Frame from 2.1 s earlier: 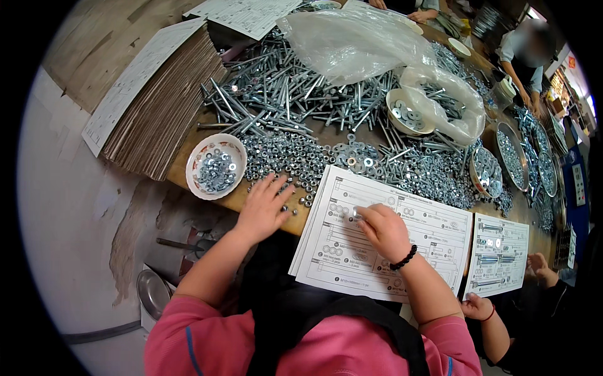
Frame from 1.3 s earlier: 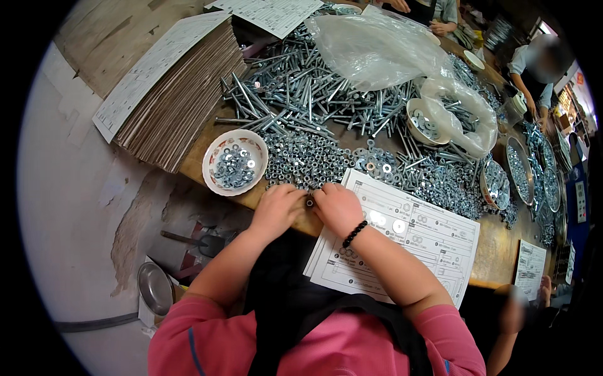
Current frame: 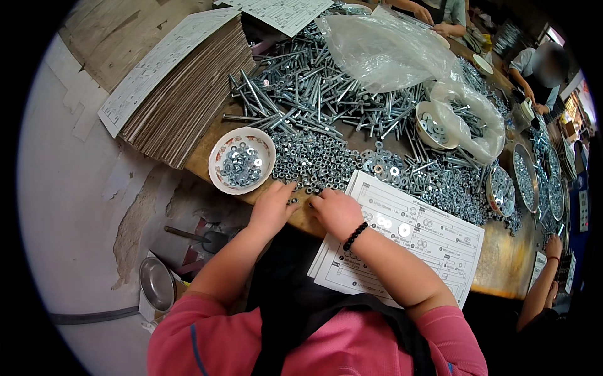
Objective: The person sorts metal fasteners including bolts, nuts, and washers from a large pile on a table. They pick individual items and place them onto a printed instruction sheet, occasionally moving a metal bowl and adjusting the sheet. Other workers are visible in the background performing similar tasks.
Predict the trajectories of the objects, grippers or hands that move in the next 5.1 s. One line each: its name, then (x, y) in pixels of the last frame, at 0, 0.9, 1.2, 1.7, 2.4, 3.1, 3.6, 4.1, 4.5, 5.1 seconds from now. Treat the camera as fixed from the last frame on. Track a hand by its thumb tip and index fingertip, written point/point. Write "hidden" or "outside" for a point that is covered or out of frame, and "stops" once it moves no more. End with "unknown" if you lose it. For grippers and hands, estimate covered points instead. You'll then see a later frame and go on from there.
long steel bolt: hidden hidden hidden hidden hidden hidden (278, 93) (380, 229) (365, 279) (372, 280)
three steel hex nuts: (291, 198) (289, 198) (293, 200) (302, 195) (362, 214) stops
two steel hex nuts: (312, 201) (356, 214) (431, 234) (419, 241) (421, 243) hidden hidden hidden (423, 243) (423, 243)
left hand: (296, 204)/(296, 185) (289, 202)/(291, 193) (293, 206)/(296, 195) (296, 201)/(299, 192) (354, 219)/(358, 209) (274, 127)/(266, 115) (284, 96)/(276, 91) (360, 229)/(360, 221) (338, 279)/(343, 268) (334, 267)/(343, 251)
right hand: (316, 212)/(318, 205) (358, 219)/(356, 210) (427, 241)/(429, 233) (421, 246)/(424, 236) (425, 254)/(429, 245) (419, 244)/(422, 233) (416, 239)/(419, 229) (398, 246)/(408, 221) (385, 290)/(389, 283) (402, 290)/(406, 285)

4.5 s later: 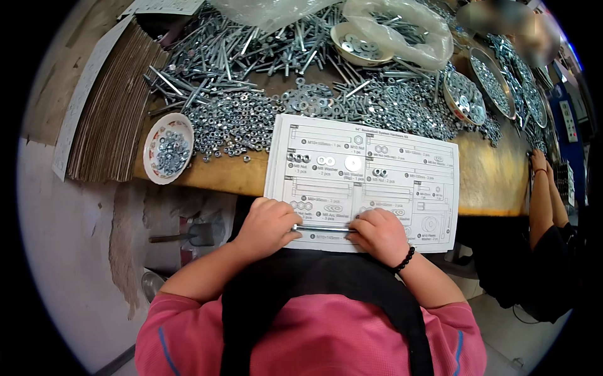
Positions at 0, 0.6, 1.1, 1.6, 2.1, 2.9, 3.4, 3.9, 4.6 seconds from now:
medium thick steel bolt: hidden hidden (409, 68) (409, 73) (315, 133) (320, 136) stops
bunch of three steel bolts: hidden hidden hidden hidden hidden hidden (281, 64) (240, 73) (318, 188)
left hand: (297, 236)/(297, 223) (288, 225)/(291, 204) (283, 179)/(282, 152) (282, 169)/(285, 144) (289, 139)/(291, 125) (264, 88)/(267, 67) (276, 66)/(281, 55) (248, 65)/(244, 63) (301, 202)/(297, 191)
right hand: (353, 235)/(355, 226) (375, 231)/(377, 225) (413, 91)/(417, 82) (420, 92)/(425, 90) (342, 139)/(342, 135) (346, 106)/(346, 101) (299, 74)/(295, 68) (351, 51)/(347, 51) (336, 187)/(329, 177)

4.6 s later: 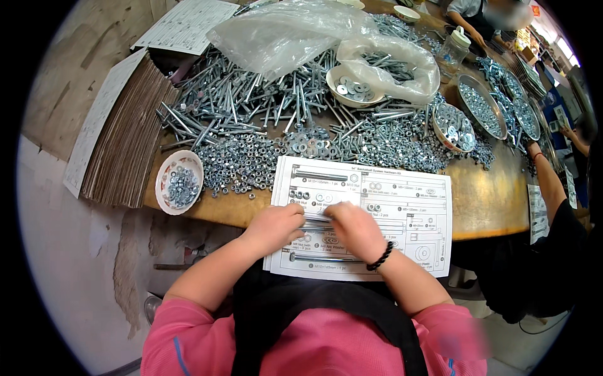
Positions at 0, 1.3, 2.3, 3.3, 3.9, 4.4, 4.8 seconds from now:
bunch of three steel bolts: hidden hidden (355, 127) (395, 230) (386, 230) (386, 228) (380, 227)
left hand: (302, 236)/(298, 226) (293, 200)/(293, 187) (306, 111)/(299, 107) (366, 238)/(367, 232) (363, 234)/(366, 221) (369, 230)/(374, 213) (375, 155)/(376, 151)
right hand: (334, 222)/(327, 213) (345, 208)/(346, 193) (375, 141)/(369, 132) (421, 237)/(418, 230) (425, 222)/(410, 203) (424, 207)/(418, 197) (409, 157)/(409, 153)

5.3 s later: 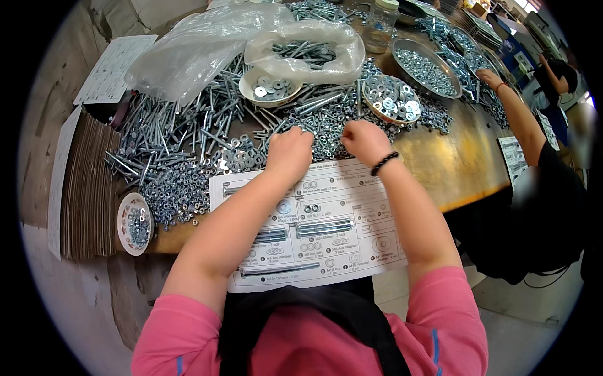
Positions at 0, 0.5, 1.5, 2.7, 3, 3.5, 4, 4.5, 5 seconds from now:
small steel nut: (347, 135) (383, 207) (386, 203) (383, 207) stops
medium flat washer: hidden hidden hidden hidden hidden (250, 157) (252, 160) (309, 188) (355, 257)
left hand: (310, 149)/(307, 148) (364, 210)/(361, 208) (312, 214)/(313, 204) (224, 216)/(223, 210) (219, 216)/(217, 210) (215, 220)/(213, 215) (212, 210)/(211, 205) (207, 218)/(206, 213) (210, 220)/(210, 213)
right hand: (347, 137)/(348, 137) (385, 209)/(387, 205) (385, 208)/(385, 198) (386, 106)/(392, 106) (390, 93)/(398, 87) (256, 158)/(256, 153) (259, 163)/(257, 156) (315, 189)/(317, 185) (358, 256)/(359, 248)

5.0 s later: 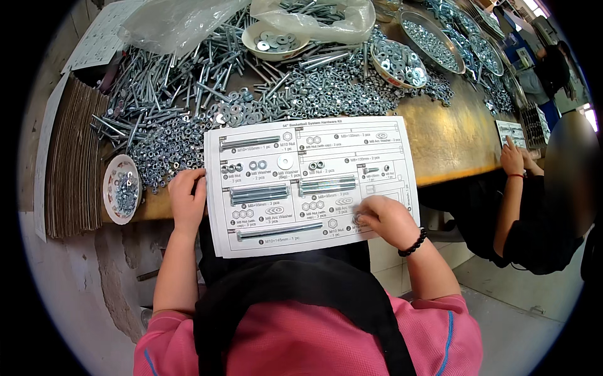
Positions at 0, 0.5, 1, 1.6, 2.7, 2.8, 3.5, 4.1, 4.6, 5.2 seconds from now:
printed instruction sheet: (307, 183) (307, 183) (307, 183) (307, 183) (307, 183) (307, 183) (307, 183) (309, 184) (361, 179) (427, 170)
large steel hex nut: hidden hidden hidden (416, 99) (315, 134) (306, 135) (290, 136) stops
large steel hex nut: hidden hidden hidden (421, 97) (306, 128) (296, 128) (313, 226) (502, 187) stops
left hand: (202, 180)/(202, 173) (201, 179)/(201, 173) (198, 179)/(199, 172) (199, 182)/(201, 174) (205, 179)/(206, 174) (204, 179)/(206, 173) (201, 179)/(203, 172) (211, 203)/(212, 186) (260, 189)/(265, 177) (368, 196)/(372, 176)
right hand: (360, 219)/(360, 211) (359, 226)/(360, 214) (429, 116)/(429, 113) (415, 100)/(418, 95) (325, 137)/(326, 128) (315, 139)/(315, 131) (332, 232)/(335, 220) (416, 214)/(420, 206) (453, 206)/(447, 199) (455, 204)/(448, 191)

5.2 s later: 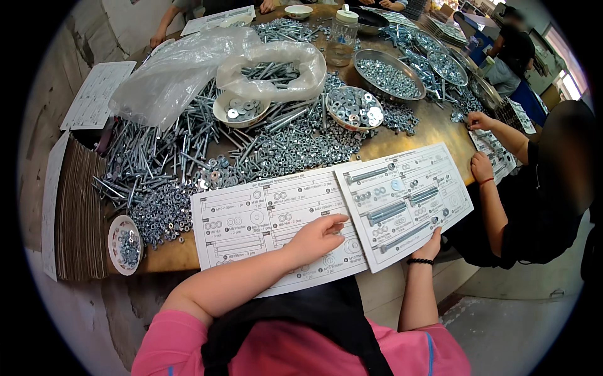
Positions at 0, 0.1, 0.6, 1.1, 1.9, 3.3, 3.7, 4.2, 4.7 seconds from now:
printed instruction sheet: (405, 201) (411, 197) (430, 181) (423, 181) stops
thin stack of instruction sheets: (52, 200) (52, 200) (52, 200) (52, 200) (47, 204) (263, 233) (280, 233) (278, 239) (273, 227)
left hand: (340, 238)/(344, 219) (327, 241)/(333, 222) (250, 213)/(253, 198) (250, 169)/(247, 154) (63, 243)/(45, 230) (229, 295)/(237, 279) (223, 272)/(208, 246) (211, 276)/(199, 251) (209, 260)/(202, 237)
right hand: (439, 226)/(430, 216) (444, 221)/(435, 211) (457, 205)/(449, 198) (397, 206)/(397, 195) (309, 244)/(301, 227) (402, 209)/(388, 177) (388, 210)/(393, 189) (390, 241)/(394, 212) (382, 225)/(386, 199)

